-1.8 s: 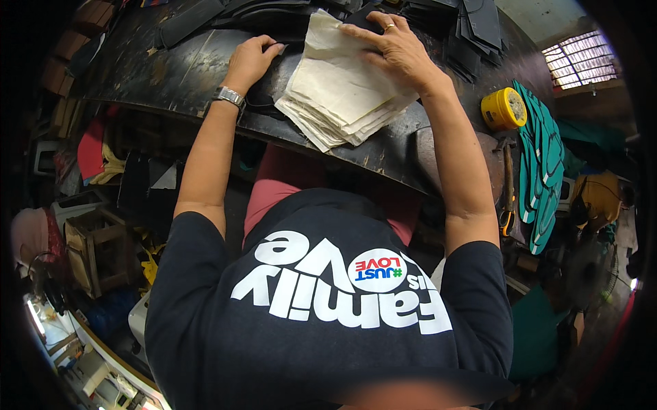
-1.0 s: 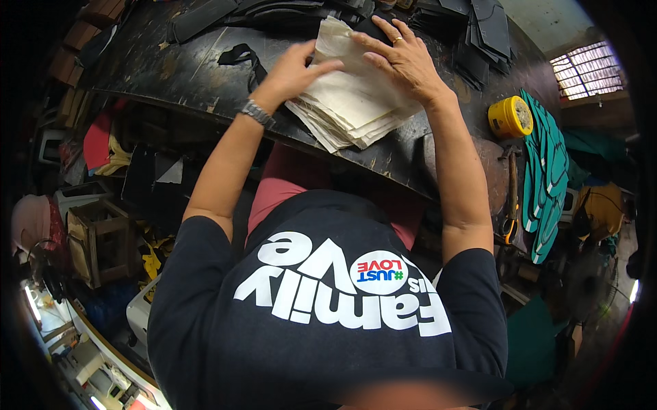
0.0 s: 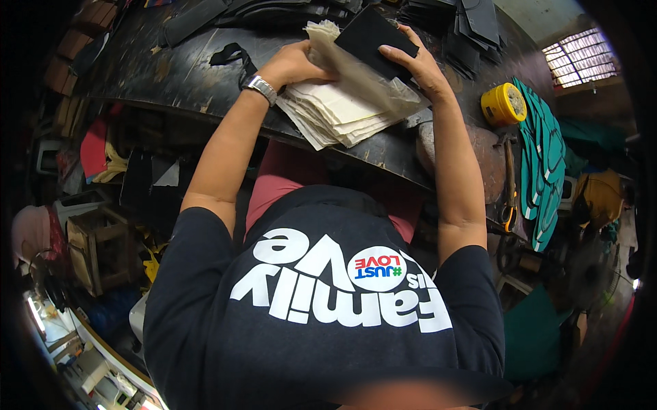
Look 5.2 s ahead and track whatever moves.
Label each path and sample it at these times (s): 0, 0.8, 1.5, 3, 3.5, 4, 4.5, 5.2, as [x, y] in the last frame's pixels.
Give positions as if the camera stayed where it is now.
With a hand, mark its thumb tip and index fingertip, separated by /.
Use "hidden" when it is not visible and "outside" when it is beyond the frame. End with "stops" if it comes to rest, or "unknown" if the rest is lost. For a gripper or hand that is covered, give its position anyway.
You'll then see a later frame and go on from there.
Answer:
stack of black and cream fabric pieces: [354, 77] [345, 71] [336, 79] [326, 75] [305, 77] [268, 102] [349, 116] [372, 140]
long black fabric strip: [241, 59] [241, 59] [241, 59] [241, 59] [241, 59] [355, 71] [272, 91] [290, 93]
left hand: [335, 80]/[316, 55] [328, 85]/[341, 83] [295, 54]/[324, 60] [310, 73]/[316, 67] [252, 83]/[284, 71] [237, 94]/[272, 79] [290, 96]/[327, 96] [331, 118]/[356, 118]
right hand: [379, 53]/[397, 28] [340, 100]/[374, 44] [308, 149]/[334, 83] [343, 77]/[358, 31] [396, 67]/[400, 40] [406, 80]/[406, 60] [367, 110]/[371, 74] [383, 138]/[382, 124]

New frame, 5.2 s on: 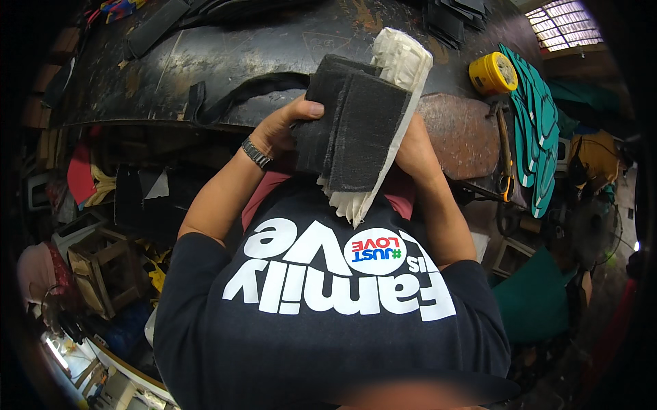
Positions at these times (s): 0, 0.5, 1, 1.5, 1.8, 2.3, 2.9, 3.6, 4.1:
stack of black and cream fabric pieces: [361, 123] [370, 126] [367, 108] [377, 99] [364, 88] [354, 88] [353, 90] [345, 87] [347, 86]
long black fabric strip: [269, 84] [268, 95] [278, 92] [272, 84] [272, 84] [290, 74] [273, 94] [270, 98] [306, 75]
left hand: [316, 107]/[342, 102] [331, 107]/[354, 97] [341, 92]/[352, 79] [366, 87]/[364, 75] [346, 68]/[350, 62] [278, 60]/[285, 47] [288, 101]/[287, 80] [259, 112]/[253, 99] [315, 62]/[322, 52]
right hand: [372, 120]/[369, 105] [380, 123]/[376, 109] [423, 141]/[418, 125] [429, 114]/[429, 83] [352, 85]/[348, 52] [332, 91]/[314, 62] [328, 90]/[321, 55] [320, 92]/[307, 58] [311, 94]/[324, 64]

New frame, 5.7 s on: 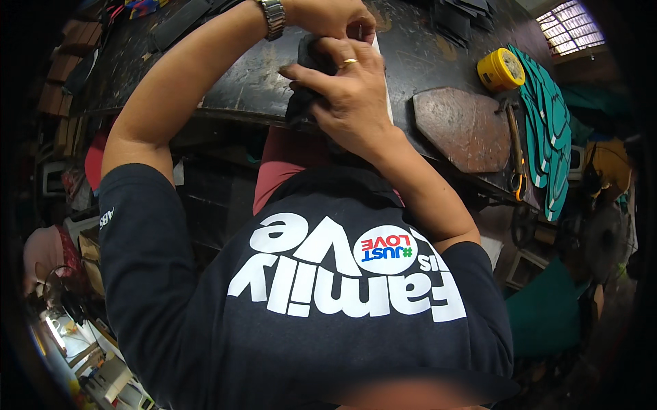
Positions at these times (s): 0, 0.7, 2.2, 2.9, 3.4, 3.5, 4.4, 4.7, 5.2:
stack of black and cream fabric pieces: [339, 80] [330, 79] [317, 75] stops
long black fabric strip: [320, 53] [357, 56] [317, 28] [321, 39] [317, 41] [328, 41] [323, 43] [325, 45] [329, 37]
left hand: [348, 57]/[363, 47] [308, 47]/[334, 49] [318, 46]/[306, 50] [323, 29]/[323, 42] [325, 47]/[318, 41] [325, 44]/[325, 32] [317, 42]/[326, 50] stops
right hand: [317, 87]/[287, 69] [347, 48]/[333, 52] [330, 26]/outside [345, 59]/outside [346, 46]/outside [348, 43]/outside [343, 49]/outside [328, 52]/[298, 25] [349, 24]/[332, 19]

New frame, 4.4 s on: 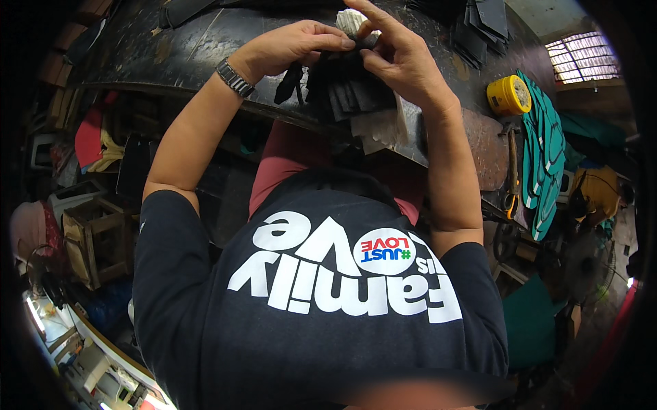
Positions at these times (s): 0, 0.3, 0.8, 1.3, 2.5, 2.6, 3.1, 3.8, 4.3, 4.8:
long black fabric strip: [357, 47] [359, 50] [366, 43] [348, 72] [327, 59] [331, 61] [325, 64] [326, 59] [342, 61] [350, 73]
left hand: [348, 44]/[353, 53] [346, 39]/[354, 51] [351, 41]/[359, 51] [319, 75]/[320, 72] [322, 58]/[330, 73] [325, 61]/[330, 76] [323, 63]/[331, 75] [327, 66]/[327, 60] [328, 61]/[334, 64] [325, 74]/[326, 66]
right hand: [373, 56]/outside [358, 57]/[337, 24] [385, 33]/[368, 25] [419, 35]/[402, 41] [344, 53]/outside [344, 63]/[324, 5] [339, 65]/[320, 49] [338, 59]/[335, 42] [351, 69]/[343, 37] [382, 69]/[360, 40]

